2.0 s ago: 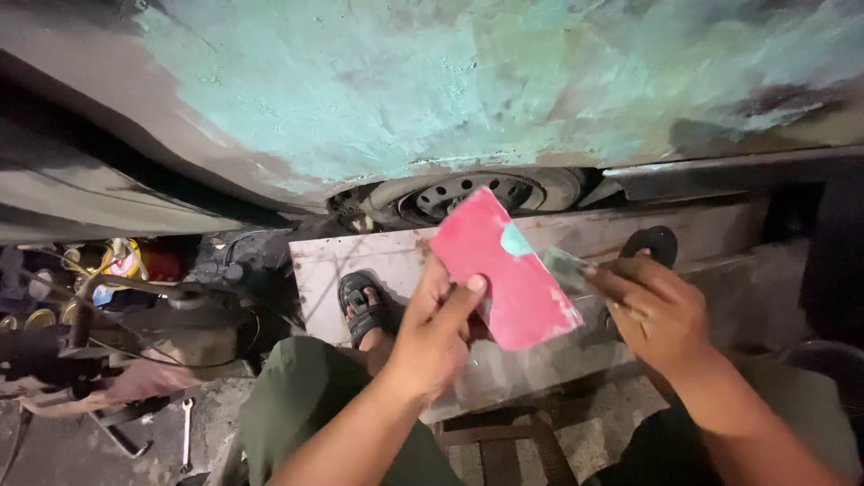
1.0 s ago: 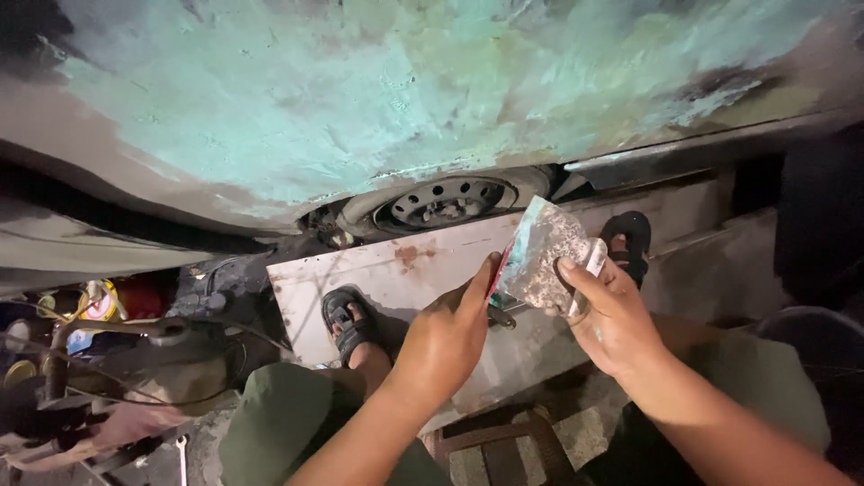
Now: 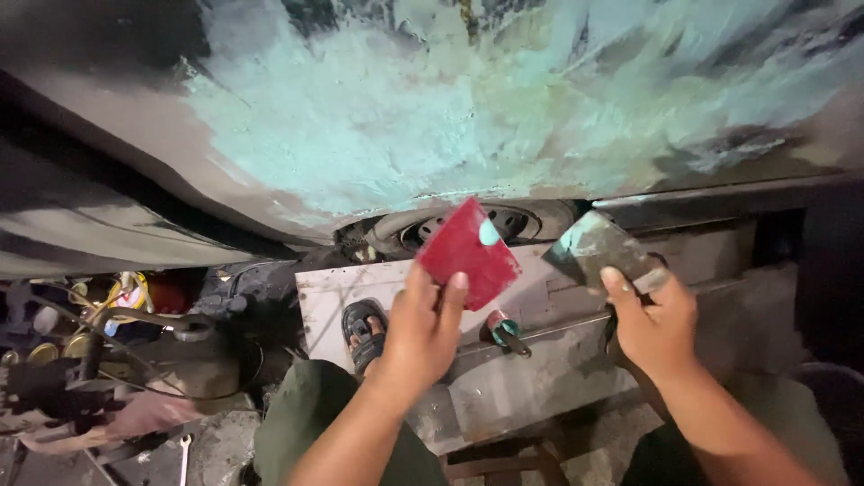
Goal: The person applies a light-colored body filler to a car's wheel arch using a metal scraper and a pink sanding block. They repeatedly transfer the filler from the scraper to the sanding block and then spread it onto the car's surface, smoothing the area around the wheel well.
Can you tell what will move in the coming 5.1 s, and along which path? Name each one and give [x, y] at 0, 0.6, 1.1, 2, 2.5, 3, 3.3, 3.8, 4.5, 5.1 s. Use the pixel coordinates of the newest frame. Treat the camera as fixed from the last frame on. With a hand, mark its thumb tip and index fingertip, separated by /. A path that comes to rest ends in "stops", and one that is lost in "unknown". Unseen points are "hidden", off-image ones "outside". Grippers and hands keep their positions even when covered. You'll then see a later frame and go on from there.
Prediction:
pink plastic spreader: [468, 254] [540, 274] [506, 287] [407, 248] [284, 241] [282, 233] [278, 225] [271, 263] [237, 211] [429, 304]
metal scraper: [603, 255] [577, 274] [612, 260] [592, 267] [588, 259] [584, 255] [581, 258] [567, 260] [560, 264] [522, 299]
left hand: [462, 282]/[451, 256] [489, 315]/[530, 269] [499, 302]/[494, 305] [392, 262]/[384, 232] [278, 248]/[263, 234] [278, 242]/[263, 231] [270, 231]/[263, 219] [266, 269]/[256, 258] [223, 224]/[200, 198] [422, 339]/[425, 300]
right hand: [611, 275]/[618, 272] [585, 278]/[601, 293] [631, 276]/[627, 266] [605, 284]/[599, 271] [598, 276]/[603, 266] [596, 274]/[599, 274] [591, 276]/[595, 283] [578, 279]/[586, 265] [570, 281]/[580, 270] [539, 314]/[563, 330]

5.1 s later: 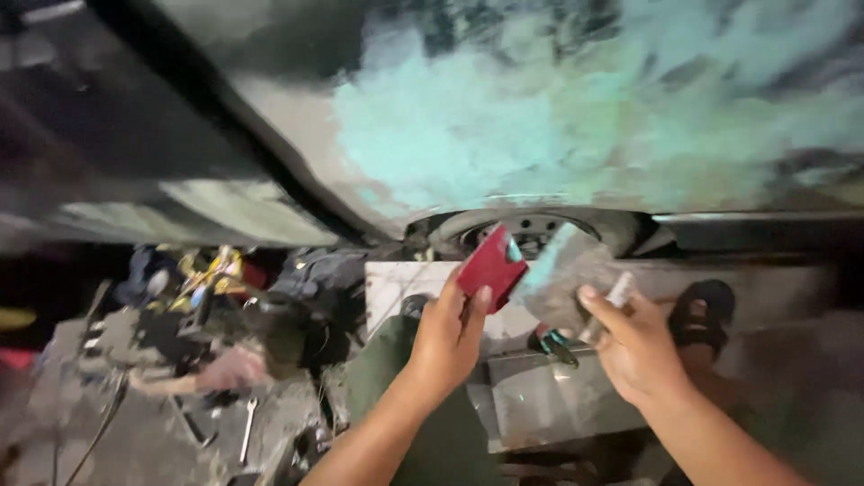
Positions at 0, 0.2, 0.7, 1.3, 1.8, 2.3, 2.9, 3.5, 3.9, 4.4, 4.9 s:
pink plastic spreader: [493, 267] [522, 275] [541, 283] [534, 316] [386, 249] [339, 183] [305, 186] [278, 285] [292, 280] stops
metal scraper: [571, 281] [583, 273] [608, 269] [585, 332] [638, 304] [633, 296] [623, 296] [413, 260] [383, 232] [312, 160] [305, 184]
left hand: [485, 291]/[489, 266] [514, 305]/[513, 259] [498, 313]/[533, 275] [527, 319]/[530, 286] [372, 260]/[364, 246] [338, 188]/[344, 178] [292, 198]/[289, 185] [274, 298]/[262, 299] [285, 292]/[277, 292] [287, 299]/[282, 301] [283, 300]/[281, 299]
right hand: [585, 295]/[606, 310] [596, 281]/[625, 308] [620, 280]/[639, 305] [631, 356]/[597, 336] [647, 320]/[651, 322] [641, 314]/[659, 339] [631, 309]/[642, 332] [421, 273]/[429, 275] [369, 248]/[381, 228] [331, 153]/[334, 166] [324, 203]/[289, 194]

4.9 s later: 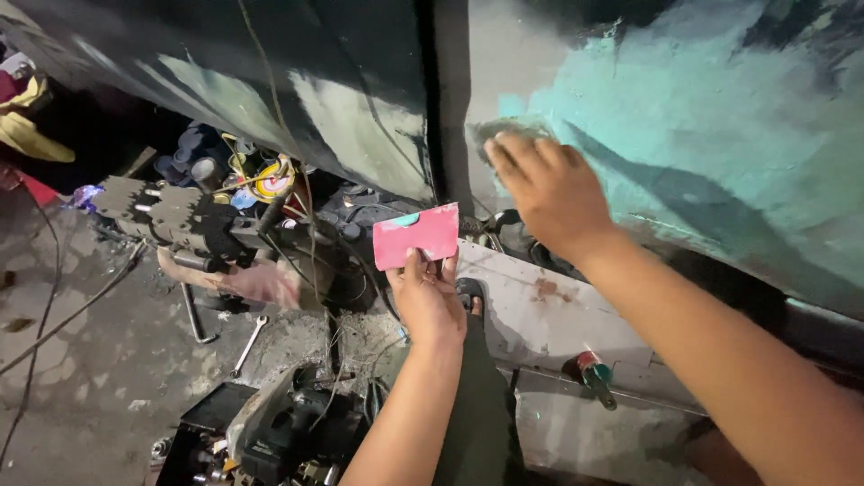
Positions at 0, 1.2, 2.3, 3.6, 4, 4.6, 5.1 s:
pink plastic spreader: [416, 236] [569, 260] [775, 348] [744, 326] [757, 334] [759, 362] [748, 367]
metal scraper: [510, 140] [708, 312] [853, 352] [826, 358] [802, 364] [809, 365] outside
left hand: [411, 253]/[396, 248] [554, 275]/[545, 237] [760, 378]/[761, 334] [731, 331]/[711, 298] [749, 359]/[743, 327] [737, 388]/[757, 347] [738, 366]/[728, 339]
right hand: [518, 169]/[488, 145] [728, 326]/[740, 329] outside [846, 390]/[835, 405] [825, 389]/[846, 410] [833, 390]/[843, 401] outside

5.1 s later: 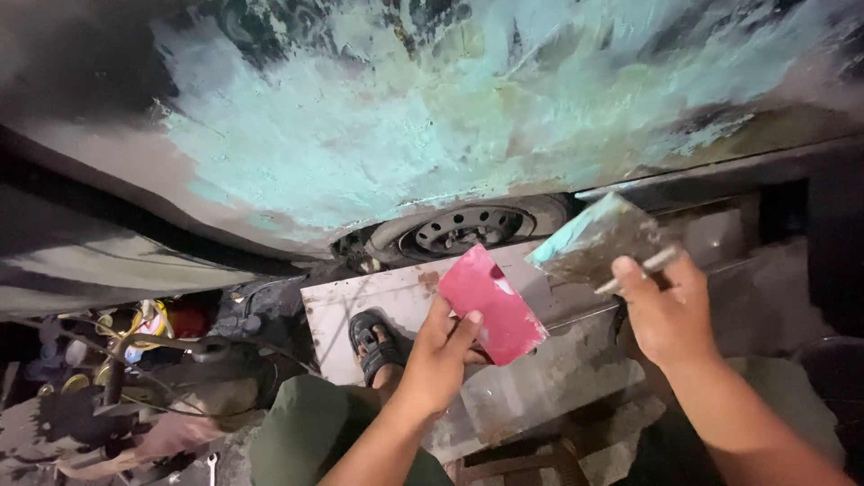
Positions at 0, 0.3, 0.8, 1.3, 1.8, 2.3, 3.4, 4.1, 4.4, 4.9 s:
pink plastic spreader: [493, 305] [491, 303] [462, 293] [475, 289] [483, 293] [498, 297] [493, 310] [456, 288] [476, 286] [507, 298]
metal scraper: [602, 246] [542, 299] [567, 264] [543, 275] [537, 279] [555, 266] [533, 301] [580, 261] [553, 277] [560, 270]
left hand: [475, 313]/[476, 286] [470, 308]/[473, 281] [439, 308]/[438, 271] [470, 318]/[468, 274] [480, 321]/[481, 275] [485, 327]/[488, 287] [467, 318]/[468, 283] [446, 312]/[451, 289] [475, 319]/[457, 346] [502, 335]/[492, 305]
right hand: [625, 266]/[631, 268] [581, 318]/[569, 301] [586, 281]/[599, 295] [564, 283]/[580, 291] [558, 288]/[574, 294] [583, 277]/[591, 275] [573, 322]/[554, 307] [604, 273]/[617, 280] [574, 284]/[594, 297] [582, 280]/[584, 280]

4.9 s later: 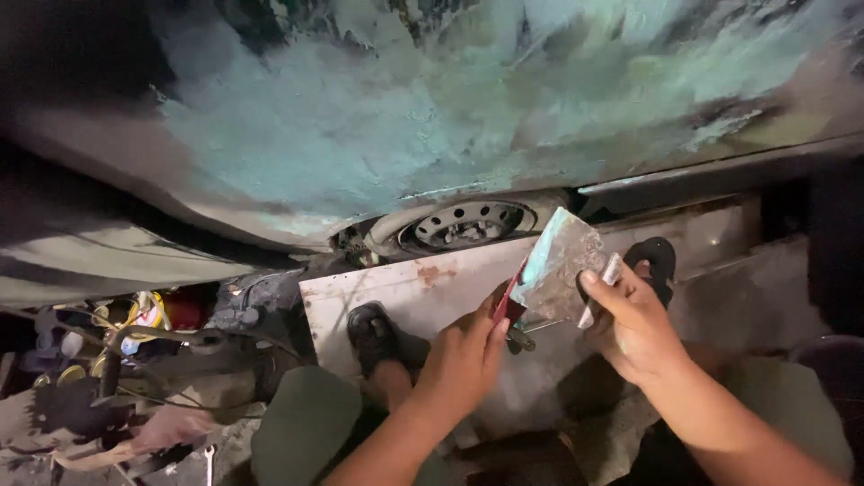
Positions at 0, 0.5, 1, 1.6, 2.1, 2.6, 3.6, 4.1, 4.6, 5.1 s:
pink plastic spreader: [510, 294] [499, 300] [485, 300] [459, 281] [492, 290] [518, 311] [491, 303] [497, 295] [505, 290] [522, 292]
metal scraper: [564, 267] [562, 289] [543, 309] [594, 253] [559, 277] [611, 262] [584, 273] [574, 277] [556, 280] [566, 275]
left hand: [504, 331]/[495, 301] [480, 307]/[480, 282] [470, 311]/[466, 275] [453, 309]/[453, 323] [494, 316]/[496, 265] [511, 325]/[507, 325] [471, 322]/[471, 287] [492, 325]/[482, 288] [500, 322]/[502, 275] [493, 333]/[513, 285]
right hand: [587, 278]/[589, 277] [597, 313]/[596, 298] [563, 330]/[564, 320] [617, 266]/[627, 269] [577, 283]/[577, 280] [642, 277]/[660, 298] [621, 299]/[595, 271] [595, 279]/[600, 279] [577, 287]/[571, 280] [590, 284]/[591, 274]

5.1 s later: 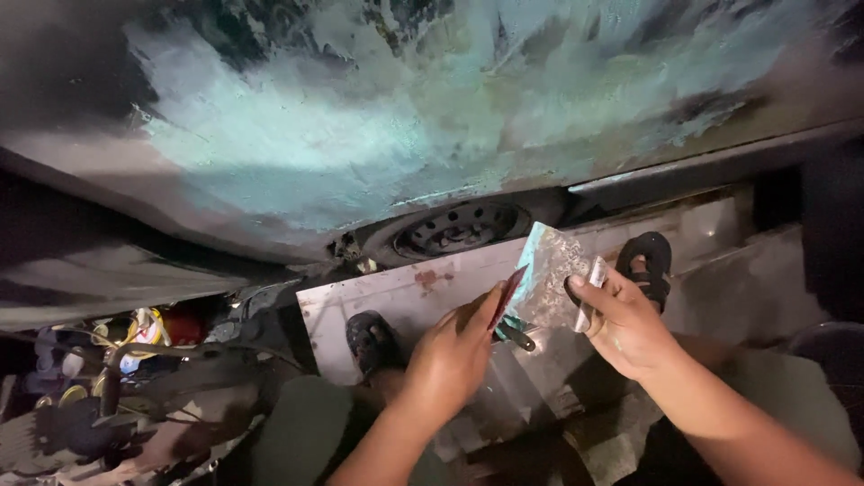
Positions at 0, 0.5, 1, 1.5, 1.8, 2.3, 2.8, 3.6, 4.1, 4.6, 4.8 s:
pink plastic spreader: [509, 294] [485, 302] [468, 287] [467, 282] [469, 284] [468, 287] [496, 278] [683, 201] [710, 151] [782, 137] [761, 191]
metal scraper: [553, 275] [639, 219] [777, 163] [678, 193] [725, 176] [734, 159] [833, 145] outside outside outside outside
left hand: [483, 337]/[499, 288] [479, 321]/[471, 331] [457, 302]/[449, 276] [454, 293]/[444, 264] [455, 295]/[442, 260] [458, 295]/[437, 266] [486, 288]/[478, 268] [683, 207]/[668, 199] [721, 151]/[702, 151] [790, 151]/[752, 139] [761, 201]/[752, 193]
right hand: [577, 284]/[578, 274] [664, 234]/[667, 219] [784, 185]/[804, 178] [686, 201]/[698, 206] [727, 181]/[743, 180] [742, 167]/[748, 174] [841, 155]/[853, 144] outside outside outside outside

